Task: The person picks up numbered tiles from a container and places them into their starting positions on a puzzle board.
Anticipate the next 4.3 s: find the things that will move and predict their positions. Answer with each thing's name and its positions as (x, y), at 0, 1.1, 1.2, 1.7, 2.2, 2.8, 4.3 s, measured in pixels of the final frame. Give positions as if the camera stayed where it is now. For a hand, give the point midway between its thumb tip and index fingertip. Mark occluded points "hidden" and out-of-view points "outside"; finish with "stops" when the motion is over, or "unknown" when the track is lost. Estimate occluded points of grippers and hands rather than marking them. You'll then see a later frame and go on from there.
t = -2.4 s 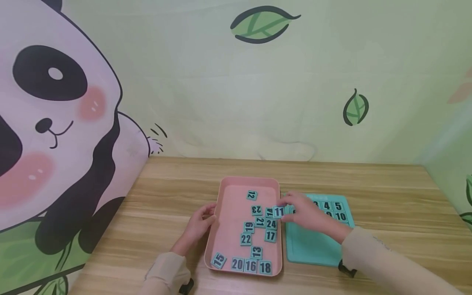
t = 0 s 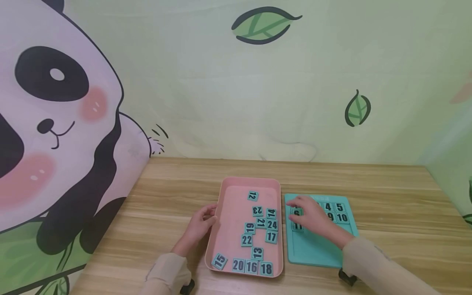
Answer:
teal tile number 12: (253, 196) (252, 196) (252, 196) (252, 195) (252, 199) (274, 210) (309, 225)
right hand: (279, 205) (245, 190) (245, 190) (248, 190) (248, 195) (268, 205) (302, 220)

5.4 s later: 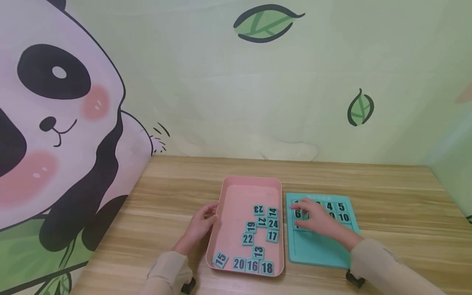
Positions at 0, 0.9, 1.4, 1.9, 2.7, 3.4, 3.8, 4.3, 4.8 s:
teal tile number 13: (259, 252) (259, 252) (258, 252) (253, 249) (253, 247) (279, 227) (302, 221) (319, 225) (322, 227)
right hand: (284, 210) (255, 232) (252, 244) (247, 242) (249, 239) (273, 221) (295, 215) (311, 218) (313, 220)

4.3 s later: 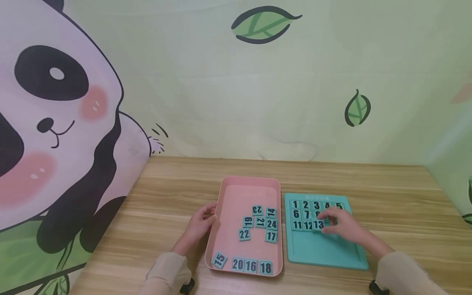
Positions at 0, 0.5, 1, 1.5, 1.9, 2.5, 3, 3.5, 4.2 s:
teal tile number 14: (271, 213) (271, 213) (271, 213) (271, 213) (271, 213) (270, 213) (269, 211) (261, 212) (256, 217)
right hand: (310, 218) (311, 220) (310, 219) (304, 214) (284, 210) (264, 206) (262, 207) (253, 209) (252, 211)

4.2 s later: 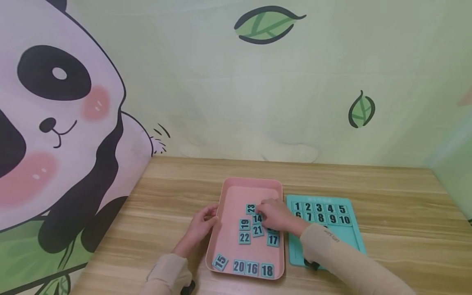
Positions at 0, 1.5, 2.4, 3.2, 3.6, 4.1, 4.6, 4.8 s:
teal tile number 14: (257, 219) (317, 211) (336, 230) stops
right hand: (253, 213) (310, 206) (327, 224) (319, 216) (303, 210) (275, 220) (249, 237) (238, 242)

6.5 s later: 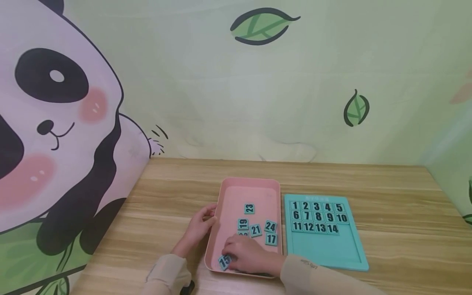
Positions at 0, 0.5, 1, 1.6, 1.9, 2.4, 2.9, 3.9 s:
teal tile number 15: (225, 261) (238, 249) (266, 237) (308, 229) (326, 224) (344, 225) (345, 228) hidden
right hand: (222, 252) (234, 242) (260, 231) (299, 223) (316, 218) (332, 218) (333, 222) (304, 212)

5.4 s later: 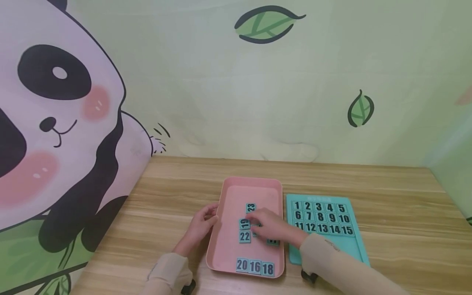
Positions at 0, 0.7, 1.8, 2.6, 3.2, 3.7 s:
teal tile number 16: (255, 266) (255, 266) (254, 258) (256, 254) (274, 235) (300, 229)
right hand: (243, 217) (251, 233) (248, 247) (250, 246) (269, 228) (291, 223)

